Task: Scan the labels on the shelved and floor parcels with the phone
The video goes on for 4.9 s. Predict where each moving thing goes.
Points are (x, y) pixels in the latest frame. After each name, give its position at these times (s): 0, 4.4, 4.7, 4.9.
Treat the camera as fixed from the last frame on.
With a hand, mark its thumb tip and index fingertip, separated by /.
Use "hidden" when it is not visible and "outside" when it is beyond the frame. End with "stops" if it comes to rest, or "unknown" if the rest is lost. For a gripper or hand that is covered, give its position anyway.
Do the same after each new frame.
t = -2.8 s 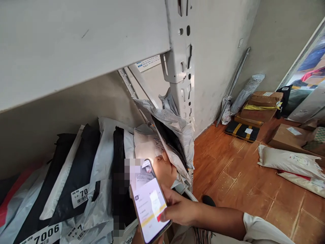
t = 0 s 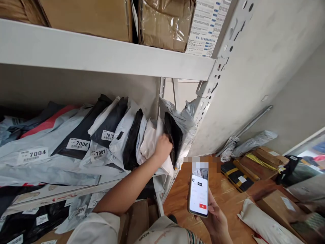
smartphone: (199, 189) (175, 157) (172, 162) (171, 161)
white mailer with blue-marked label: (164, 146) hidden hidden (153, 142)
right hand: (208, 208)/(201, 181) (181, 163)/(170, 147) (179, 166)/(167, 152) (181, 170)/(168, 155)

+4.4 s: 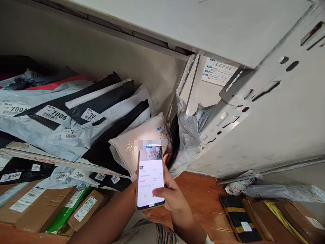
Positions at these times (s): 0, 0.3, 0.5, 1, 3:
smartphone: (150, 176) (142, 184) (137, 184) (133, 184) (127, 192)
right hand: (151, 193)/(154, 158) (144, 199)/(145, 164) (142, 208)/(140, 171) (137, 206)/(136, 172) (126, 205)/(131, 176)

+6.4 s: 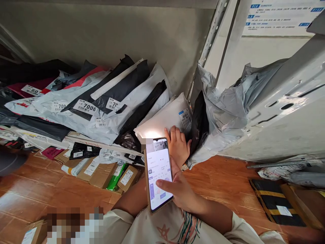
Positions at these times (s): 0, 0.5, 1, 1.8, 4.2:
smartphone: (159, 174) (155, 168) (157, 167) (156, 170) (183, 201)
glossy black mailer: (199, 123) (199, 123) (199, 123) (199, 123) (186, 120)
right hand: (155, 185)/(159, 159) (164, 178)/(161, 158) (167, 172)/(163, 157) (164, 190)/(159, 163) outside/(178, 184)

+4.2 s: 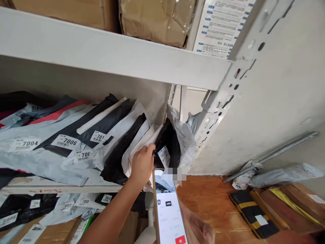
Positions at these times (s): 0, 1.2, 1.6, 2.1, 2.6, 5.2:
smartphone: (170, 209) (195, 200) (194, 200) (193, 201) (191, 200) (161, 206)
white mailer with blue-marked label: (145, 146) (152, 147) (152, 147) (152, 147) (150, 147) (150, 144)
left hand: (153, 151)/(156, 147) (154, 158)/(152, 152) (154, 158)/(153, 152) (151, 158)/(152, 153) (149, 159)/(152, 157) (149, 156)/(151, 155)
right hand: (202, 243)/(165, 197) (207, 192)/(187, 180) (207, 194)/(185, 180) (206, 194)/(185, 180) (203, 205)/(184, 180) (176, 236)/(157, 192)

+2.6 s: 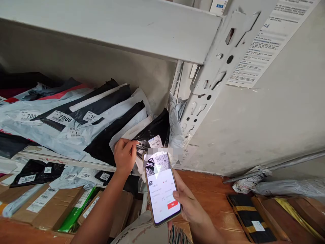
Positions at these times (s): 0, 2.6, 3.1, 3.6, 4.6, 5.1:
smartphone: (162, 187) (132, 187) (135, 186) (139, 185) (144, 161) (144, 161)
white mailer with blue-marked label: (136, 132) (136, 130) (138, 123) stops
glossy black mailer: (154, 134) (152, 137) (157, 134) (157, 129) (155, 122) (155, 121)
left hand: (134, 144)/(138, 142) (135, 141)/(137, 140) (170, 130)/(172, 126) (155, 132)/(158, 133) (147, 135)/(151, 127) (146, 136)/(150, 127)
right hand: (171, 193)/(162, 167) (136, 216)/(134, 175) unknown

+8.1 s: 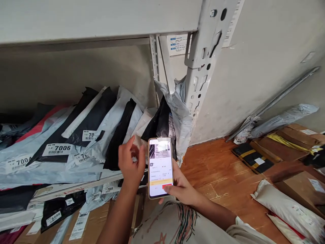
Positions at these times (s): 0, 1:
smartphone: (160, 167) (129, 197)
left hand: (143, 147)/(135, 136) (115, 208)/(122, 193)
right hand: (163, 190)/(164, 155) (132, 202)/(129, 189)

